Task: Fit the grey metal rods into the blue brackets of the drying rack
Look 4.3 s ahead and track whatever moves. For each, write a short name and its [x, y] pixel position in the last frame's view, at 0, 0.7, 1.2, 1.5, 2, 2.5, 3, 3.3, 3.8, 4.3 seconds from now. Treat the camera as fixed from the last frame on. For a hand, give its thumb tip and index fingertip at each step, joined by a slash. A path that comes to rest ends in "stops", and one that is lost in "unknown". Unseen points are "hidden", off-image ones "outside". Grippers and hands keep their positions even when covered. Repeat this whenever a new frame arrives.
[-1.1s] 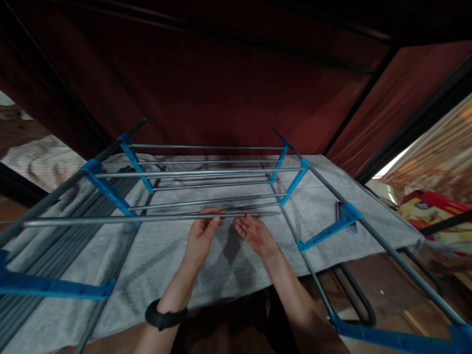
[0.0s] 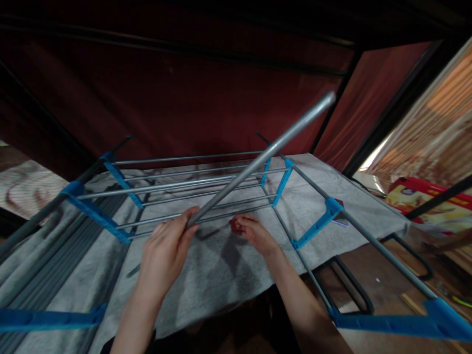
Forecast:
grey metal rod: [215, 200] [206, 231] [203, 235] [208, 234] [204, 232] [203, 232] [205, 234] [207, 234] [209, 231] [209, 229]
left hand: [194, 229]/[195, 212] [203, 237]/[206, 231] [186, 246]/[194, 239] [183, 248]/[188, 243] [180, 243]/[185, 241] [179, 244]/[181, 244] [179, 247]/[183, 244] [178, 247]/[180, 246] [176, 243]/[181, 238] [169, 244]/[173, 240]
right hand: [237, 221]/[235, 221] [252, 210]/[253, 209] [264, 208]/[267, 209] [269, 210]/[271, 209] [267, 210]/[269, 207] [269, 209]/[270, 206] [277, 210]/[277, 207] [279, 210]/[279, 208] [277, 212]/[277, 209] [275, 211]/[276, 208]

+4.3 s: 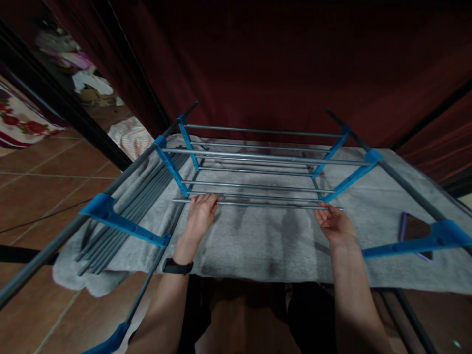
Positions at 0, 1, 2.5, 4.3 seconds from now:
left hand: [216, 205]/[220, 203] [207, 202]/[210, 200] [184, 195]/[176, 189] [184, 183]/[182, 186]
right hand: [326, 207]/[329, 204] [329, 204]/[332, 203] [332, 201]/[334, 200] [341, 210]/[346, 207]

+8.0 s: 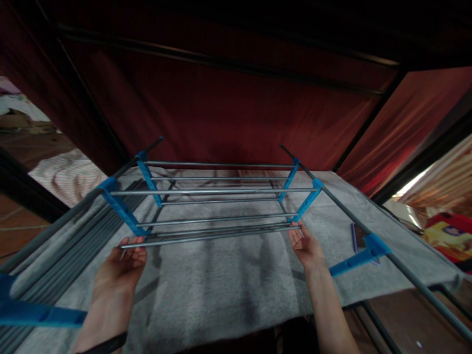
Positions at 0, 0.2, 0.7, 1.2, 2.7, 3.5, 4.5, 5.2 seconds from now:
grey metal rod: [221, 236] [225, 236] [208, 241] [214, 235] [222, 243] [225, 240] [218, 240] [215, 237]
left hand: [121, 253]/[127, 244] [127, 249]/[131, 243] [174, 240]/[170, 239] [229, 239]/[227, 234] [210, 249]/[214, 245] [211, 246]/[212, 244] [205, 245]/[207, 241] [205, 242]/[208, 236]
right hand: [300, 227]/[300, 224] [299, 228]/[299, 224] [278, 234]/[278, 230] [284, 240]/[285, 238] [281, 225]/[286, 227] [293, 220]/[298, 225] [295, 221]/[297, 222] [304, 225]/[303, 224]

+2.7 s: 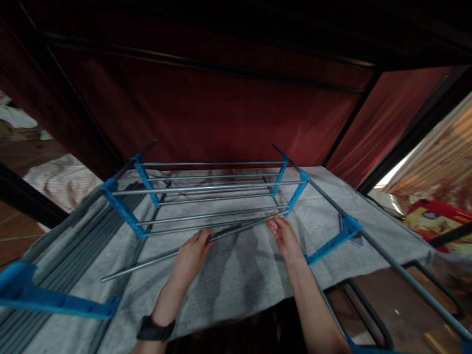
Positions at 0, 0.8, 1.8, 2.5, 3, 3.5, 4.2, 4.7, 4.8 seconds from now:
grey metal rod: [220, 236] [222, 233] [216, 234] [213, 232] [216, 230] [217, 227] [214, 218] [225, 213] [224, 213]
left hand: [208, 243]/[212, 239] [209, 239]/[210, 238] [204, 239]/[205, 235] [203, 236]/[206, 231] [200, 236]/[201, 234] [197, 232]/[200, 229] [192, 223]/[196, 220] stops
right hand: [273, 216]/[277, 218] [284, 211]/[288, 216] [286, 212]/[288, 213] [294, 216]/[294, 215] [298, 221]/[299, 217] [298, 219]/[299, 215] [287, 205]/[290, 205] [279, 197]/[283, 204] [279, 196]/[282, 204]

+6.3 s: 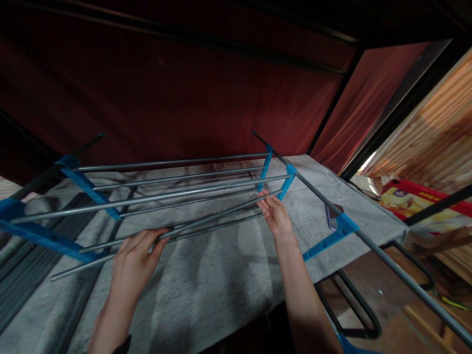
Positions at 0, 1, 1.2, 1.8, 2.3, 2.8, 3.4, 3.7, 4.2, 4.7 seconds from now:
grey metal rod: [206, 218] [194, 217] [195, 215] [170, 227] [169, 230] [169, 230] [163, 230] [158, 230] [161, 228] [155, 228]
left hand: [167, 239]/[167, 233] [161, 231]/[164, 220] [162, 230]/[165, 219] [148, 232]/[148, 219] [14, 268]/[27, 256] [14, 257]/[49, 246] [14, 254]/[49, 244] [15, 253]/[48, 245] [19, 255]/[54, 245] [50, 247]/[50, 245]
right hand: [264, 194]/[269, 196] [264, 196]/[269, 198] [264, 195]/[267, 197] [232, 209]/[238, 209] [231, 210]/[238, 209] [233, 209]/[239, 209] [190, 233]/[191, 230] [80, 256]/[71, 247] [43, 255]/[58, 254] [29, 258]/[59, 245]

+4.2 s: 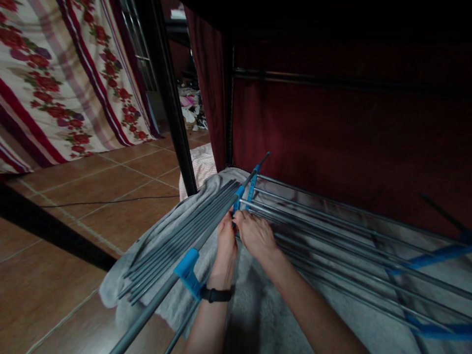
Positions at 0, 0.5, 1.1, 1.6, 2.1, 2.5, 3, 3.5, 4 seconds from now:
left hand: [229, 211]/[234, 212] [240, 216]/[237, 212] [238, 213]/[235, 210] [235, 211]/[236, 207] [237, 214]/[238, 208] [238, 213]/[239, 207] [238, 213]/[239, 207] [243, 211]/[239, 201] [242, 213]/[238, 203]
right hand: [238, 219]/[237, 221] [234, 217]/[238, 214] [236, 213]/[240, 212] [242, 216]/[240, 214] [246, 217]/[246, 215] [245, 218]/[244, 217] [245, 218]/[245, 217] [265, 220]/[261, 212] [265, 213]/[262, 210]

